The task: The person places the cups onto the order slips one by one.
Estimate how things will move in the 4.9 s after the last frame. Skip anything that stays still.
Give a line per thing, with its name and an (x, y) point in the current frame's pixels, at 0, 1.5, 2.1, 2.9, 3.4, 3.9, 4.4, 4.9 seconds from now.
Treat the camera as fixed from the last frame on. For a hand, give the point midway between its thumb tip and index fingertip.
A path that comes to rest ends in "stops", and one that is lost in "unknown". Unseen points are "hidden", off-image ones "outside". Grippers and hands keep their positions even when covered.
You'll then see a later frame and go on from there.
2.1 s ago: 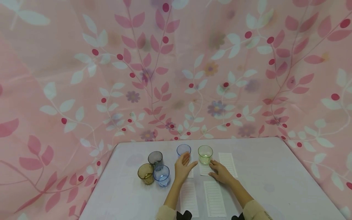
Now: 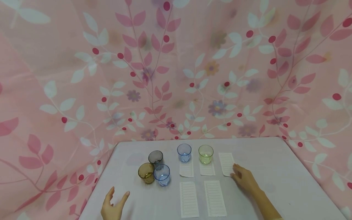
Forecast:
left hand: (118, 191) (136, 191) (137, 190) (144, 187) (147, 185) (143, 180) (143, 174) (142, 173)

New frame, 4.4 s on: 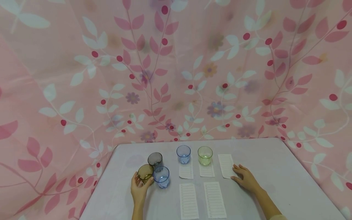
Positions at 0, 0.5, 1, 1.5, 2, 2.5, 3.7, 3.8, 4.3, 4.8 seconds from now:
amber glass cup: (145, 174) (145, 173) (146, 173) (143, 172) (139, 164) (147, 158) (168, 154) (170, 154) (176, 154) (182, 153)
left hand: (142, 176) (142, 175) (142, 175) (139, 174) (135, 165) (143, 159) (165, 155) (167, 155) (173, 154) (178, 153)

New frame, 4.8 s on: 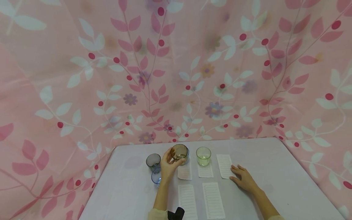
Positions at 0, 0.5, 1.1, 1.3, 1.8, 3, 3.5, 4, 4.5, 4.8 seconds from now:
amber glass cup: (180, 154) (184, 151) (195, 148) (199, 145) (208, 141) (222, 145) (226, 149) (226, 153) (230, 153) (230, 153)
left hand: (176, 154) (181, 151) (192, 147) (198, 144) (207, 140) (221, 143) (225, 149) (225, 153) (229, 151) (231, 156)

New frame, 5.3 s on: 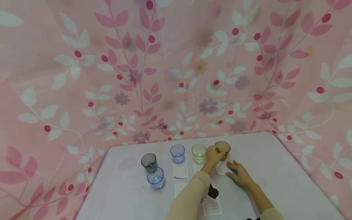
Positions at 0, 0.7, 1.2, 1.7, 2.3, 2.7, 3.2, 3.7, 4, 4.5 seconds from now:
left hand: (223, 153) (221, 150) (221, 152) (212, 151) (176, 162) (144, 172) (131, 183) (142, 189) (148, 188) (151, 183)
right hand: (226, 170) (226, 169) (226, 169) (226, 170) (228, 169) (224, 173) (208, 184) (189, 201) (185, 210) (185, 216)

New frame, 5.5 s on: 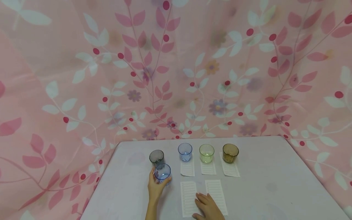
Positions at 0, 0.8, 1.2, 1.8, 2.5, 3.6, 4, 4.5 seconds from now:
blue glass cup: (162, 173) (163, 173) (163, 174) (169, 177) (177, 182) (184, 189) (186, 191) (187, 192)
left hand: (160, 174) (160, 175) (161, 175) (167, 178) (174, 183) (182, 190) (184, 192) (185, 192)

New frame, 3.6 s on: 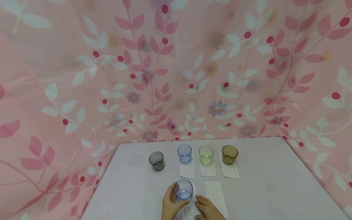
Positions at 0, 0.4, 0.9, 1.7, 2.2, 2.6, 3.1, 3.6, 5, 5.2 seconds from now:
left hand: (181, 191) (183, 193) (185, 194) (185, 193) (185, 193) (185, 192) (176, 188) (153, 172) (153, 159) (153, 160)
right hand: (193, 211) (193, 210) (193, 211) (193, 210) (193, 211) (193, 211) (194, 208) (210, 205) (215, 214) (216, 213)

